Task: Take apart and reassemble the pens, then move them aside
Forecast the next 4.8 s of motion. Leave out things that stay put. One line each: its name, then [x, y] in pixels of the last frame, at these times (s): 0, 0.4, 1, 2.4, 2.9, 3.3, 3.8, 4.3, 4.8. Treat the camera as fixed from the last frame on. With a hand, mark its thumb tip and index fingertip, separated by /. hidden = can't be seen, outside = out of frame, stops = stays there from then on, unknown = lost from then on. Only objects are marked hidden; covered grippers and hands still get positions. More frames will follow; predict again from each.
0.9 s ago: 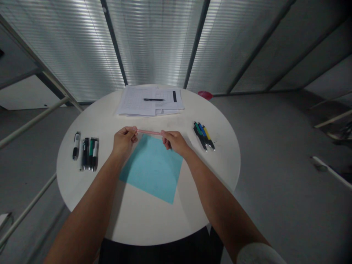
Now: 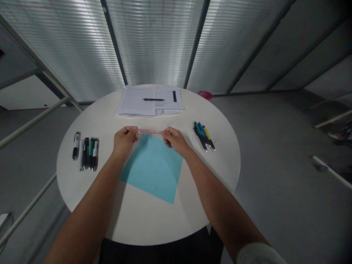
pink pen: [151, 132] [151, 133] [151, 131] [173, 129] [175, 130] [174, 130] [175, 130] [179, 132] [171, 136]
left hand: [138, 128]/[136, 131] [139, 129]/[136, 132] [139, 129]/[137, 130] [141, 140]/[145, 139] stops
right hand: [161, 131]/[163, 138] [162, 131]/[164, 143] [162, 130]/[161, 136] [189, 119]/[181, 127] [190, 118]/[182, 129] [191, 118]/[181, 130] [183, 116]/[172, 129] [166, 132]/[164, 135] [162, 141]/[162, 146]

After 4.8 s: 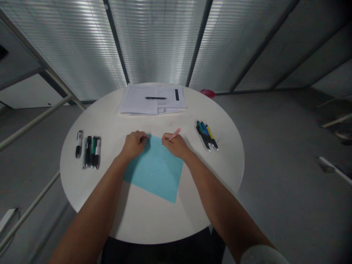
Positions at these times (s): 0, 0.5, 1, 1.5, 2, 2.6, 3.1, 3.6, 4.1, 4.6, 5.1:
pink pen: [173, 136] [175, 133] [176, 126] [179, 138] [176, 127] [195, 126] [197, 128] [197, 131] [198, 133] stops
left hand: [144, 140]/[149, 139] [143, 140]/[148, 139] [143, 140]/[148, 139] [143, 140]/[148, 139] [143, 140]/[148, 139] [144, 140]/[148, 139] [144, 140]/[148, 139] [144, 140]/[148, 138] [144, 140]/[148, 139] [143, 140]/[148, 139] [125, 134]/[121, 127]
right hand: [164, 141]/[164, 145] [167, 137]/[167, 144] [172, 134]/[170, 125] [179, 120]/[175, 120] [175, 128]/[173, 118] [194, 126]/[193, 115] [198, 130]/[196, 124] [196, 130]/[193, 124] [193, 126]/[191, 123] [173, 135]/[169, 134] [172, 135]/[169, 134]

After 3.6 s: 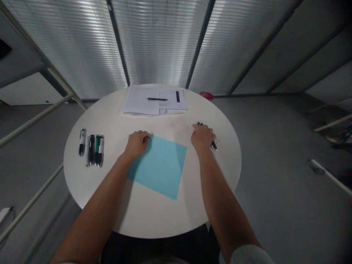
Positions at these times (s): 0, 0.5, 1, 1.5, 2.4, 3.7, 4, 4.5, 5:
white pen with black grip: [101, 150] [101, 150] [101, 150] [101, 150] [109, 149] [156, 142] [157, 141] [157, 133] [160, 129]
left hand: [146, 139]/[150, 138] [146, 139]/[150, 138] [145, 140]/[150, 138] [128, 133]/[124, 126] [123, 135]/[120, 131] [160, 143]/[163, 140] [160, 142]/[162, 141] [148, 132]/[150, 133] [145, 128]/[144, 130]
right hand: [196, 131]/[194, 126] [194, 128]/[192, 124] [174, 135]/[170, 134] [174, 135]/[170, 135] [174, 135]/[170, 135] [163, 139]/[161, 141] [162, 142]/[161, 144] [173, 127]/[170, 129] [176, 125]/[174, 126]

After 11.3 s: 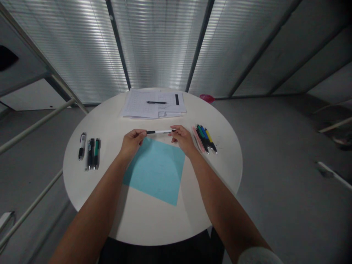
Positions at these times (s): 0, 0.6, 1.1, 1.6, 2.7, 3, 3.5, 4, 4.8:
white pen with black grip: [159, 132] [158, 133] [159, 131] [159, 133] [159, 132] [159, 133] [160, 133] [164, 130] [169, 129]
right hand: [171, 133]/[171, 128] [169, 134]/[172, 131] [171, 132]/[173, 129] [172, 130]/[172, 130] [173, 131]/[171, 131] [172, 132]/[171, 131] [172, 129]/[171, 132] [177, 127]/[176, 128] [182, 125]/[181, 126]

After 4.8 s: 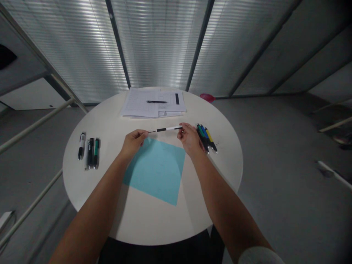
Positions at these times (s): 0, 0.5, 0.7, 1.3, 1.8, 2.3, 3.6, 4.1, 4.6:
white pen with black grip: [169, 128] [172, 126] [175, 126] [173, 132] [173, 131] [173, 130] [160, 137] [159, 137] [157, 138]
thin ink refill: [152, 131] [147, 130] [145, 128] [146, 129] [150, 131] [147, 129] [157, 135] [162, 134] [163, 133]
left hand: [148, 134]/[148, 134] [144, 131]/[143, 132] [142, 129]/[140, 131] [143, 130]/[141, 132] [146, 132]/[145, 134] [143, 131]/[142, 132] [149, 135]/[148, 136] [152, 138]/[152, 137] [152, 141]/[155, 137]
right hand: [182, 124]/[182, 125] [185, 123]/[185, 124] [187, 123]/[187, 124] [183, 122]/[183, 124] [185, 121]/[185, 123] [184, 122]/[184, 123] [166, 136]/[166, 136] [168, 133]/[168, 133] [170, 136]/[166, 133]

